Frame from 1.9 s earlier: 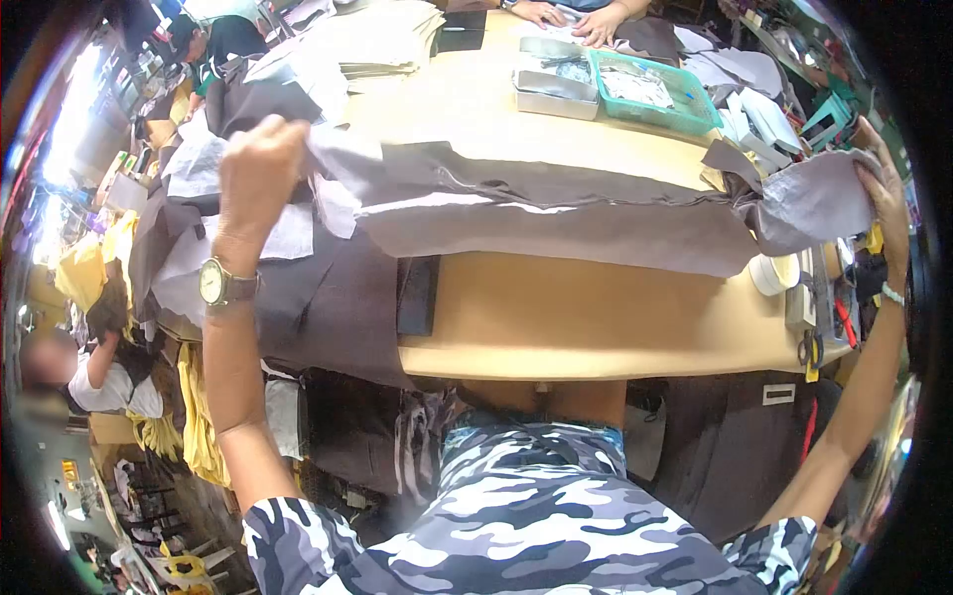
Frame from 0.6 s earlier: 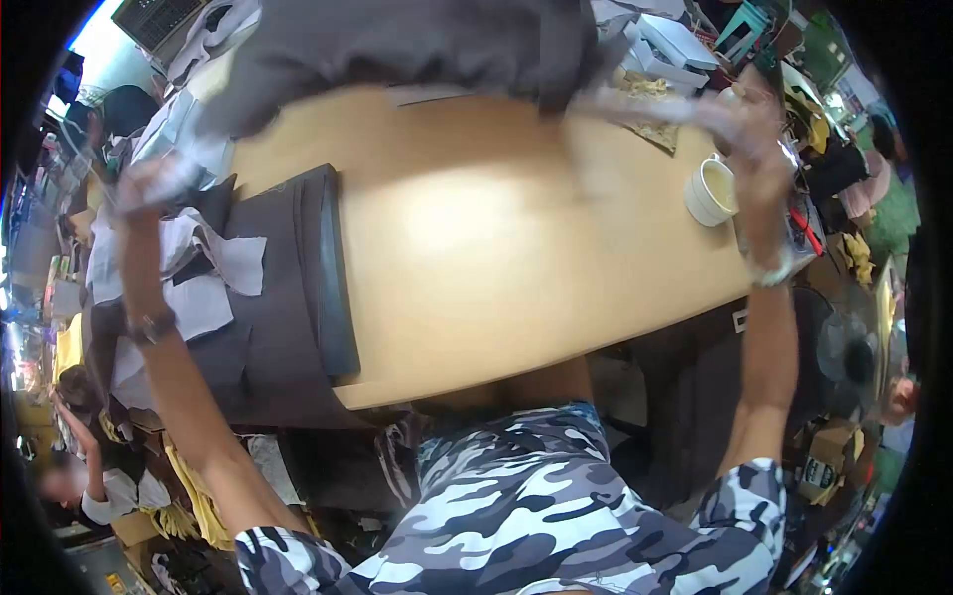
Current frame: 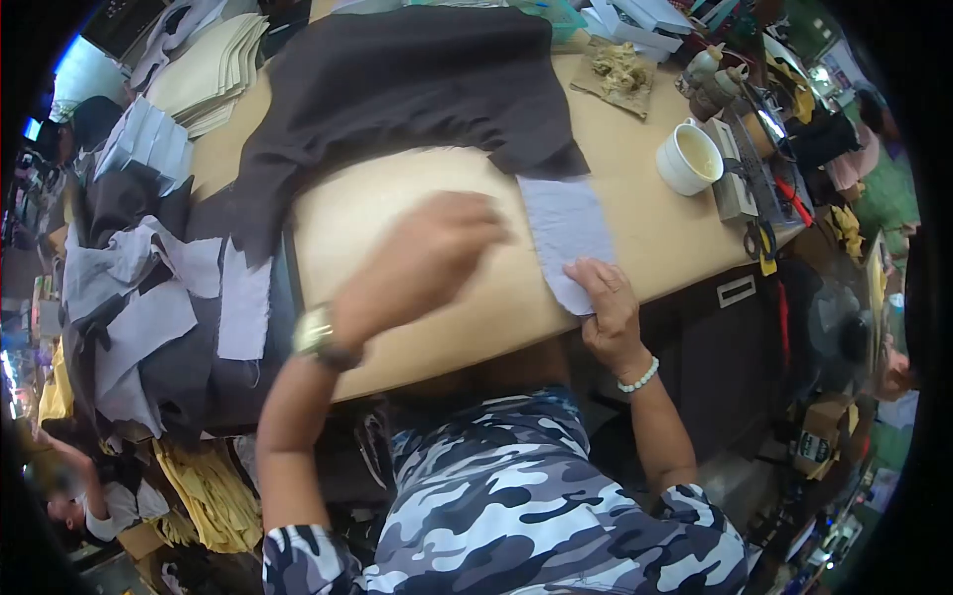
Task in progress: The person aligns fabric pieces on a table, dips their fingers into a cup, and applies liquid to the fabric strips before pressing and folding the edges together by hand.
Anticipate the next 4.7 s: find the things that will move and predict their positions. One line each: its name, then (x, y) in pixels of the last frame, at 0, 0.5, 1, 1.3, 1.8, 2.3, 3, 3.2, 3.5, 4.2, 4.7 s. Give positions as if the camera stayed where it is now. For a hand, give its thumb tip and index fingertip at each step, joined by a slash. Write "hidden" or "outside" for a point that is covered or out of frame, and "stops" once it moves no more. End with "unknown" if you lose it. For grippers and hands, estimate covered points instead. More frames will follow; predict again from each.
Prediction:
left hand: (474, 248)/(503, 236) (504, 112)/(505, 109) (505, 115)/(501, 117) (505, 116)/(500, 118) (505, 115)/(499, 117) (520, 137)/(504, 121) (516, 139)/(503, 124) (513, 132)/(501, 117) (502, 156)/(488, 158) (535, 211)/(532, 220) (531, 213)/(528, 221)
right hand: (596, 306)/(576, 262) (584, 316)/(574, 273) (734, 185)/(720, 159) (726, 182)/(712, 162) (727, 185)/(715, 179) (554, 180)/(518, 154) (542, 176)/(517, 162) (543, 175)/(517, 161) (545, 175)/(519, 163) (541, 187)/(512, 170) (541, 192)/(516, 174)

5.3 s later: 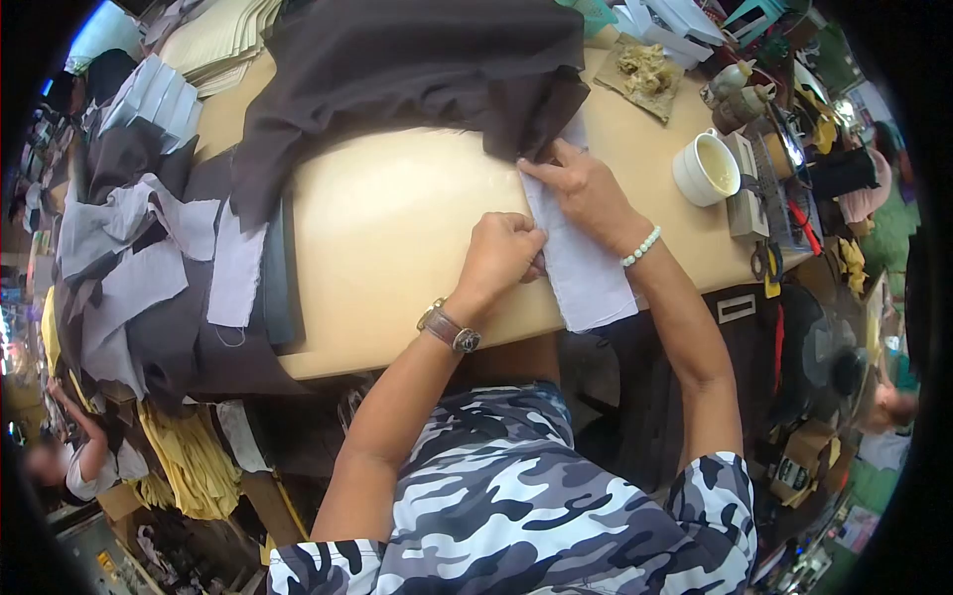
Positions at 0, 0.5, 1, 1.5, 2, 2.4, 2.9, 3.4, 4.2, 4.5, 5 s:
dark gray fabric panel with lavender end strips: (417, 62) (422, 64) (420, 69) (436, 72) (439, 70) (459, 49) (450, 42) (436, 41) (440, 62) (435, 66) (430, 69)
left hand: (545, 230)/(541, 243) (546, 234)/(541, 249) (545, 250)/(544, 265) (547, 274)/(542, 286) (537, 259)/(533, 264) (508, 130)/(494, 96) (473, 104)/(440, 79) (522, 215)/(521, 172) (534, 341)/(537, 309) (535, 347)/(535, 312) (533, 360)/(534, 325)
right hand: (556, 179)/(522, 163) (559, 193)/(530, 170) (560, 197)/(539, 186) (556, 211)/(533, 193) (574, 235)/(547, 228) (737, 201)/(727, 169) (746, 191)/(735, 166) (711, 203)/(691, 179) (556, 183)/(521, 172) (548, 236)/(519, 224) (546, 221)/(520, 206)

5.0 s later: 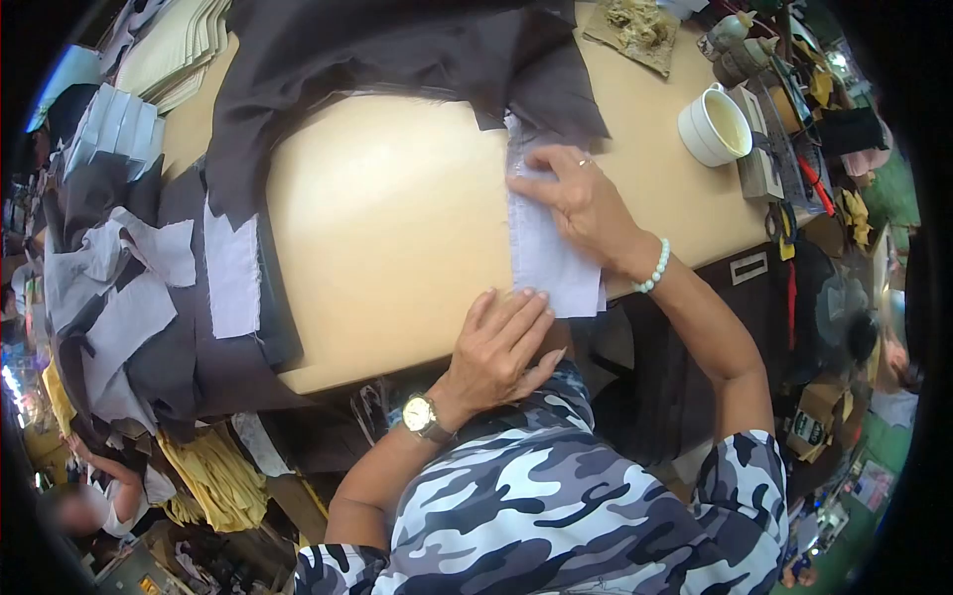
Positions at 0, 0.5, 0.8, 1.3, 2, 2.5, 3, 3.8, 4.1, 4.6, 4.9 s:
dark gray fabric panel with lavender end strips: (399, 40) (412, 23) (420, 14) (428, 15) (390, 36) (391, 39) (394, 40) (395, 39) (397, 35) (380, 18) (369, 17)
left hand: (550, 348)/(548, 312) (551, 348)/(550, 313) (488, 250)/(467, 210) (500, 91)/(448, 69) (512, 87)/(468, 67) (513, 87)/(468, 67) (512, 87)/(466, 66) (511, 85)/(468, 65) (514, 87)/(470, 67) (279, 108)/(250, 101) (245, 189)/(213, 181)
right hand: (551, 197)/(520, 182) (687, 162)/(659, 124) (754, 156)/(740, 128) (760, 165)/(746, 149) (578, 219)/(536, 202) (575, 249)/(536, 235) (568, 318)/(545, 289) (559, 299)/(539, 263) (570, 316)/(546, 295) (573, 94)/(635, 62) (560, 93)/(588, 31)

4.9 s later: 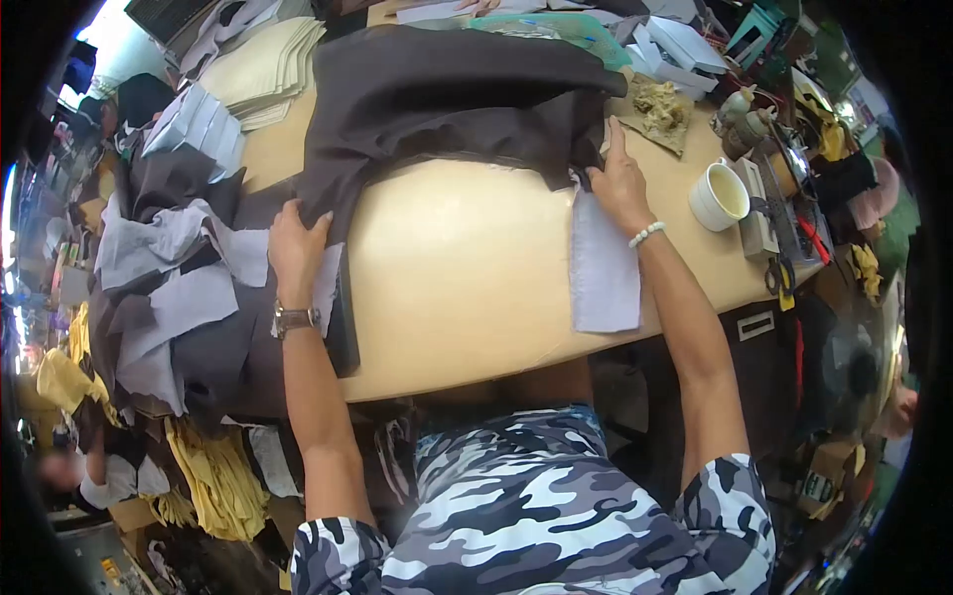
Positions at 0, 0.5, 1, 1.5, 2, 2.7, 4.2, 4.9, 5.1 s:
dark gray fabric panel with lavender end strips: (454, 95) (475, 99) (470, 106) (479, 102) (485, 97) (476, 96) (493, 96) (479, 101) (466, 103)
left hand: (326, 216)/(297, 203) (427, 268)/(393, 233) (434, 298)/(416, 262) (433, 255)/(432, 238) (458, 231)/(458, 192) (442, 159)/(441, 149) (426, 170)/(442, 160) (430, 176)/(443, 161) (426, 202)/(440, 161)
right hand: (594, 171)/(617, 118) (553, 138)/(586, 69) (443, 193)/(424, 134) (467, 160)/(483, 107) (477, 198)/(497, 133) (475, 321)/(476, 255) (753, 214)/(743, 196) (746, 227)/(738, 222) (663, 206)/(633, 190)

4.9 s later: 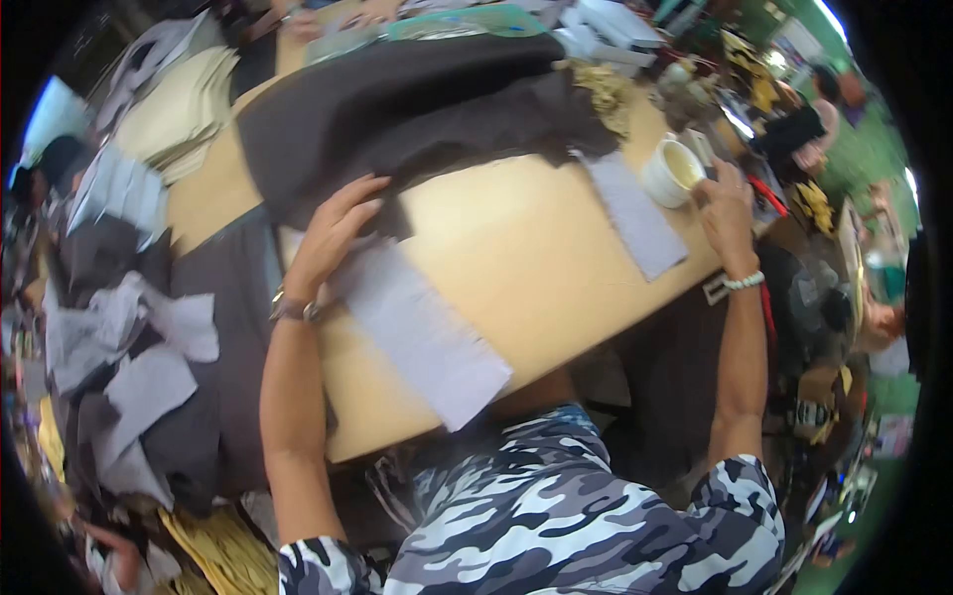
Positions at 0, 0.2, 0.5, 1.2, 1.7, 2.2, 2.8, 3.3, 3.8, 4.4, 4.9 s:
dark gray fabric panel with lavender end strips: (414, 112) (400, 117) (395, 121) (394, 123) hidden hidden (394, 123) (395, 121) (389, 128) (392, 129) (430, 112)
left hand: (372, 205)/(383, 184) (373, 235)/(380, 186) (377, 277)/(382, 188) (378, 285)/(380, 185) unknown
right hand: (707, 200)/(698, 196) (630, 198)/(597, 187) (447, 250)/(400, 247) (429, 250)/(389, 241) (421, 249)/(390, 240) (429, 250)/(392, 242) (430, 252)/(398, 254) (418, 248)/(391, 250) (430, 267)/(408, 269) (449, 296)/(428, 301) (714, 186)/(698, 164)

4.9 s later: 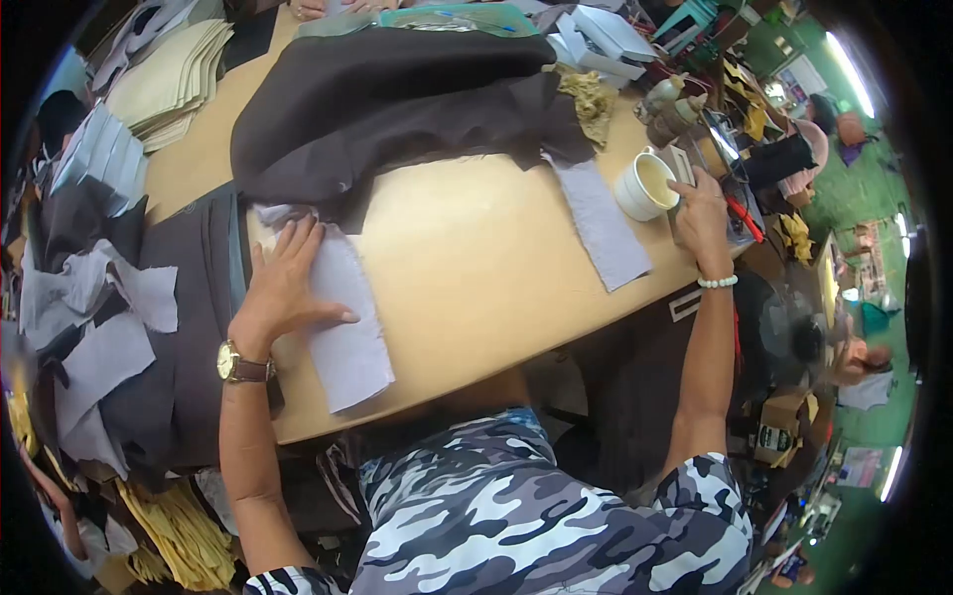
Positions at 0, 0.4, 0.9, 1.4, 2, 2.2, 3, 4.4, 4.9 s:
dark gray fabric panel with lavender end strips: (402, 104) (407, 100) (367, 106) (355, 113) (341, 123) (338, 122) (340, 128) (352, 130) (362, 115)
right hand: (687, 203)/(673, 180) (689, 200)/(677, 180) (525, 230)/(488, 221) (380, 255)/(344, 256) (381, 268)/(345, 260) (393, 300)/(355, 298) (386, 319)/(349, 312) (391, 406)/(370, 380) (379, 411)/(373, 377)

